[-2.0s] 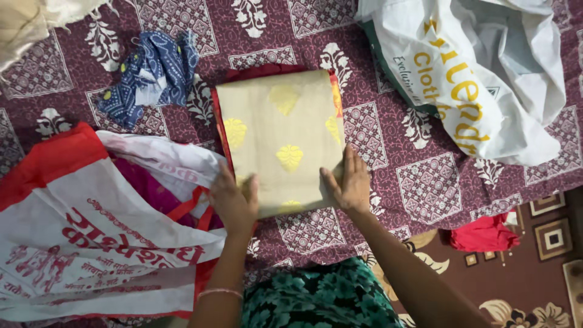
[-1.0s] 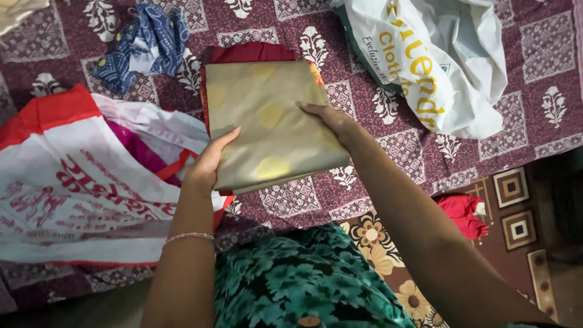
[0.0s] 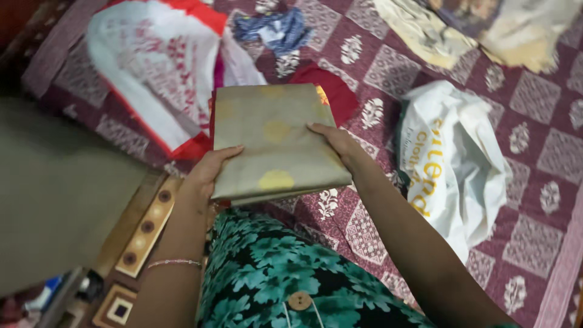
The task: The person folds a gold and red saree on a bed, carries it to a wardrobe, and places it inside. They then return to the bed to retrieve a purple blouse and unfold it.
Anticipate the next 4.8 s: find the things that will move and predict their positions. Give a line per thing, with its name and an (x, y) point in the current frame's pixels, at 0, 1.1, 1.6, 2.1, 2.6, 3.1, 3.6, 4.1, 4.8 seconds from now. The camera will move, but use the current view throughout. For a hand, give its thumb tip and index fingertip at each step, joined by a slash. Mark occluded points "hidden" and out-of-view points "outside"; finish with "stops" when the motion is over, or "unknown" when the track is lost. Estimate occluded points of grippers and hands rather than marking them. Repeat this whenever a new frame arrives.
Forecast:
folded gold and red saree: (276, 142) outside hidden hidden hidden hidden hidden hidden hidden
left hand: (241, 148)/(248, 150) outside unknown
right hand: (310, 126)/(306, 133) outside unknown

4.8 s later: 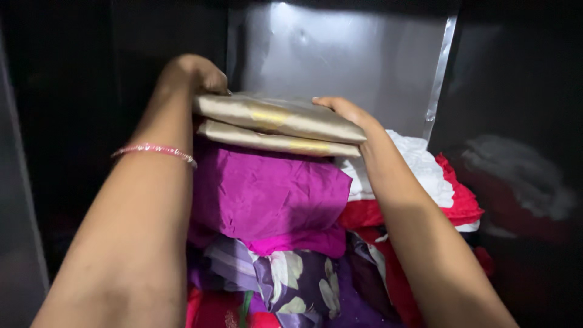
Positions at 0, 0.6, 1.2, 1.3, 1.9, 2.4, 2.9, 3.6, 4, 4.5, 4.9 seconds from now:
folded gold and red saree: (278, 120) (261, 146) (240, 152) (239, 148) (231, 158) (229, 154) (231, 155) (230, 156) (215, 162) (202, 163) (200, 166)
left hand: (234, 70)/(222, 55) (262, 117)/(253, 96) (234, 119)/(218, 97) (228, 120)/(209, 96) (224, 131)/(207, 112) (218, 123)/(209, 106) (219, 125)/(210, 107) (221, 125)/(210, 122) (216, 108)/(207, 95) (214, 113)/(199, 100) (213, 105)/(204, 102)
right hand: (316, 99)/(309, 112) (295, 128)/(308, 122) (255, 123)/(269, 113) (255, 119)/(272, 113) (235, 127)/(245, 114) (226, 110)/(238, 99) (222, 109)/(234, 105) (202, 106)/(200, 104) (222, 121)/(233, 110) (214, 123)/(220, 112) (213, 124)/(217, 113)

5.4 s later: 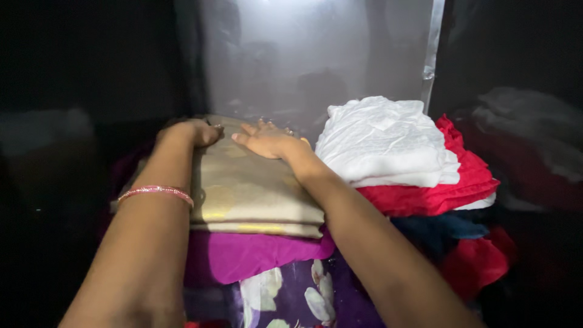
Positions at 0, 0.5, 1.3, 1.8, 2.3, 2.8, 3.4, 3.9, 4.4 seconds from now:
folded gold and red saree: (237, 182) (250, 181) (234, 179) (226, 175) (234, 188) (280, 163) stops
folded white garment: (384, 143) (384, 143) (384, 143) (384, 143) (384, 143) (384, 143) (366, 124) (381, 130) (349, 137)
left hand: (222, 135)/(207, 130) (219, 137)/(204, 131) (212, 151)/(199, 152) (207, 147)/(196, 150) (220, 154)/(208, 154) (277, 94)/(272, 95) (398, 109)/(384, 97) (406, 125)/(386, 107) (297, 106)/(295, 101)
right hand: (235, 136)/(245, 123) (230, 174)/(252, 143) (218, 154)/(230, 142) (212, 148)/(222, 137) (224, 152)/(223, 141) (331, 91)/(333, 72) (373, 104)/(372, 95) (400, 116)/(396, 109) (348, 110)/(361, 102)

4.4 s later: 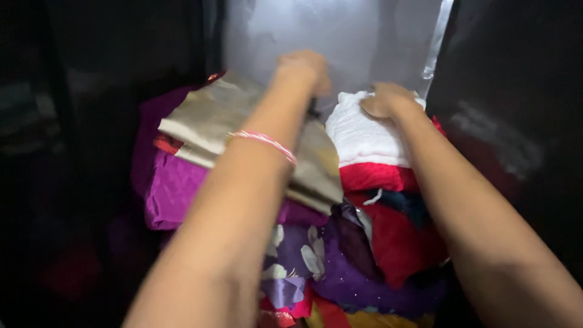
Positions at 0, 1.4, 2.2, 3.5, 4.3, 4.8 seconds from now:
folded gold and red saree: (232, 132) (247, 133) (239, 122) (258, 124) (254, 126) (242, 123)
folded white garment: (369, 130) (332, 88) (332, 88) (385, 110) (383, 95) (336, 119)
left hand: (317, 85)/(313, 79) (223, 84)/(213, 72) (207, 85)/(197, 78) (366, 103)/(351, 97) (310, 185)/(314, 109) (263, 179)/(269, 121)
right hand: (362, 101)/(375, 95) (222, 76)/(236, 81) (239, 88)/(260, 80) (378, 92)/(383, 90) (390, 121)/(399, 73) (282, 183)/(267, 111)

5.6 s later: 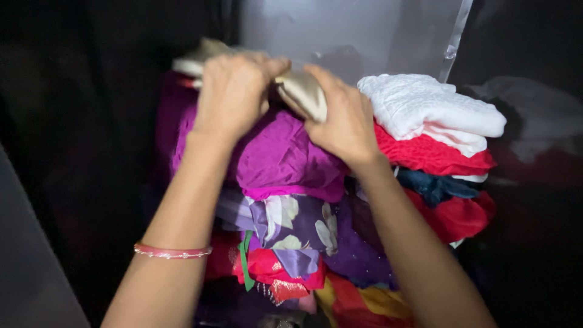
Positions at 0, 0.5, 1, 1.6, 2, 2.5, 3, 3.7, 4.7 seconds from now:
folded gold and red saree: (269, 80) (264, 111) (259, 132) (267, 129) (264, 102) (263, 114) (279, 127) (267, 131) (262, 134)
folded magenta garment: (273, 155) (273, 155) (273, 155) (273, 194) (269, 180) (264, 177) (270, 174) stops
left hand: (263, 80)/(285, 61) (272, 131)/(255, 99) (253, 100)/(244, 91) (266, 90)/(257, 82) (250, 65)/(246, 54) (256, 78)/(245, 71) (278, 86)/(268, 78) (266, 90)/(256, 82) (260, 97)/(250, 87)
right hand: (303, 119)/(307, 64) (303, 157)/(283, 111) (319, 110)/(323, 107) (305, 150)/(302, 158) (324, 102)/(318, 110) (331, 108)/(321, 115) (276, 89)/(275, 87) (275, 95)/(284, 83) (249, 80)/(261, 75)

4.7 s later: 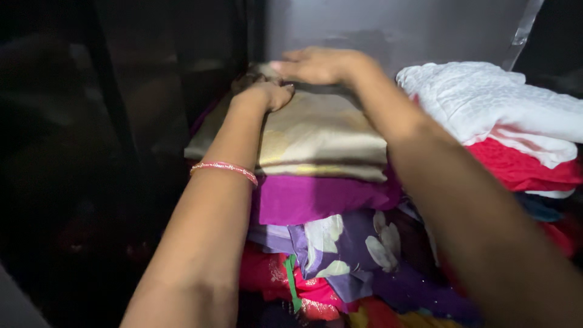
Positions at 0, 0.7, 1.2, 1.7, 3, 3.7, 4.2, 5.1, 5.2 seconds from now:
folded gold and red saree: (296, 128) (277, 123) (282, 125) (283, 135) (270, 125) (278, 109) (287, 113) (265, 116) (274, 113)
left hand: (291, 89)/(280, 79) (283, 74)/(257, 48) (278, 82)/(268, 71) (279, 89)/(267, 77) (267, 79)/(256, 68) (268, 73)/(252, 64) (264, 99)/(245, 87) unknown
right hand: (277, 71)/(290, 64) (286, 74)/(286, 65) (285, 80)/(278, 71) (286, 90)/(283, 79) (279, 72)/(300, 60) (300, 65)/(320, 58) (317, 81)/(335, 71) (306, 153)/(313, 113) (300, 166)/(302, 133)

